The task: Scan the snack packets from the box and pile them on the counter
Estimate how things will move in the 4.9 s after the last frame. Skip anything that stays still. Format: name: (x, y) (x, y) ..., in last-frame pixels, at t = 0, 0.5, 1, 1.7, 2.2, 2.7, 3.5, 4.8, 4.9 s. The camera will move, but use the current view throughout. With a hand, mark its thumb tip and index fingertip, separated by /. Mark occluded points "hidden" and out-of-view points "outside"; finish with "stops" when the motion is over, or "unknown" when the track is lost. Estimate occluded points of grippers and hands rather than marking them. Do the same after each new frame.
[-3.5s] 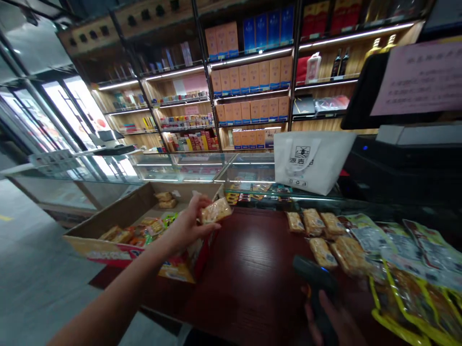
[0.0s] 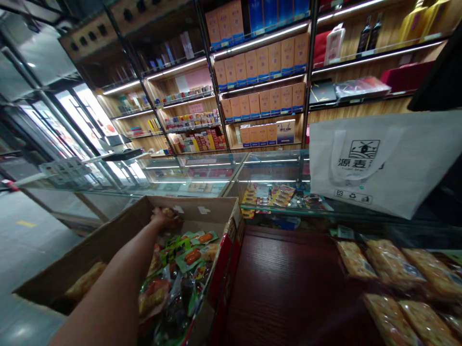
clear-wrapped golden snack packet: (168, 213) (192, 218) (191, 265) hidden hidden outside outside outside outside
left hand: (180, 211)/(175, 207) (201, 233)/(196, 212) (195, 314)/(203, 236) unknown

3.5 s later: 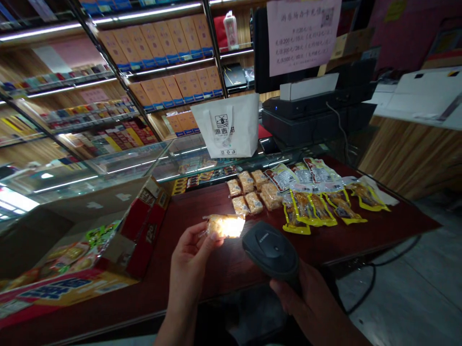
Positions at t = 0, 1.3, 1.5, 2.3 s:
black handheld barcode scanner: (271, 253) hidden hidden (291, 242)
clear-wrapped golden snack packet: (226, 227) (231, 224) (235, 227) (247, 197)
left hand: (217, 233)/(210, 226) (228, 229)/(231, 220) (230, 232)/(235, 225) (251, 199)/(241, 199)

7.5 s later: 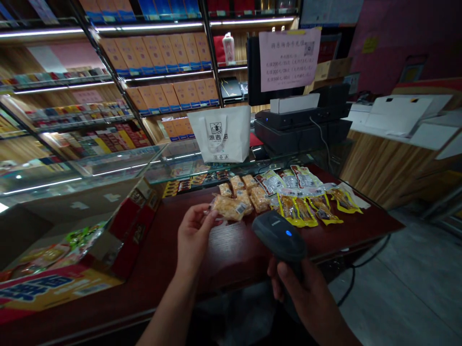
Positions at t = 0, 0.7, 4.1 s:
clear-wrapped golden snack packet: (230, 208) (229, 206) (225, 185)
left hand: (218, 211)/(212, 208) (216, 208)/(210, 206) (144, 228)/(151, 215)
right hand: (277, 260)/(272, 271) (268, 257)/(277, 288) unknown

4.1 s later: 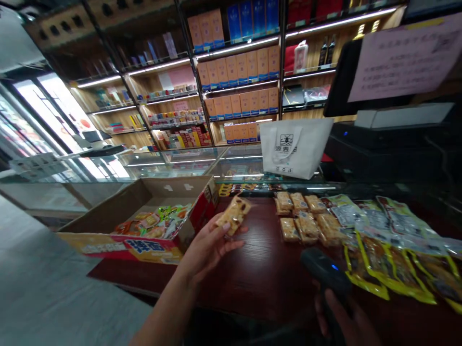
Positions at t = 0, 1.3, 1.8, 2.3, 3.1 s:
black handheld barcode scanner: hidden (406, 272) (389, 276) (371, 280) outside
clear-wrapped golden snack packet: (234, 214) (313, 256) (284, 213) (297, 216) (326, 216)
left hand: (232, 226)/(234, 214) (308, 261)/(299, 251) (282, 219)/(274, 207) (293, 220)/(287, 212) (333, 216)/(323, 212)

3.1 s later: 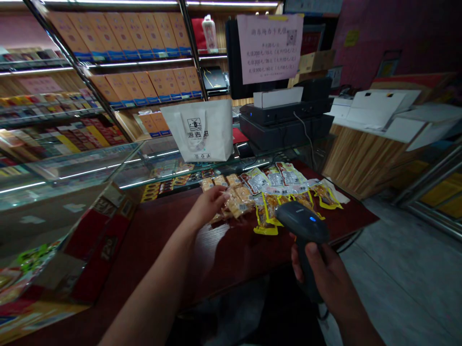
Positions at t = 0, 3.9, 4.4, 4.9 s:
black handheld barcode scanner: (303, 225) (236, 246) (250, 247) (264, 247)
clear-wrapped golden snack packet: hidden (147, 235) (198, 221) (206, 220)
left hand: (233, 196)/(230, 194) (129, 252)/(128, 237) (185, 229)/(182, 214) (193, 226)/(189, 213)
right hand: (304, 238)/(294, 253) (235, 271)/(227, 287) unknown

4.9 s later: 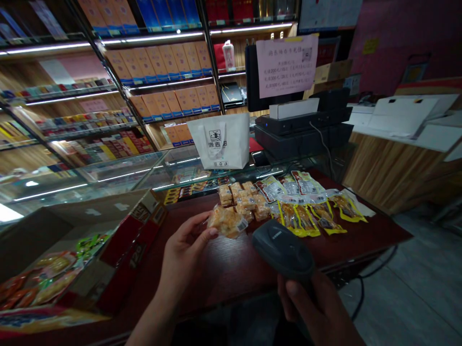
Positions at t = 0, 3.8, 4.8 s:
black handheld barcode scanner: (283, 252) (238, 256) (257, 253)
clear-wrapped golden snack packet: hidden (163, 222) (211, 223)
left hand: (217, 226)/(213, 214) (164, 231)/(168, 215) (202, 229)/(196, 224)
right hand: (285, 281)/(281, 293) (239, 270)/(239, 289) (255, 280)/(256, 290)

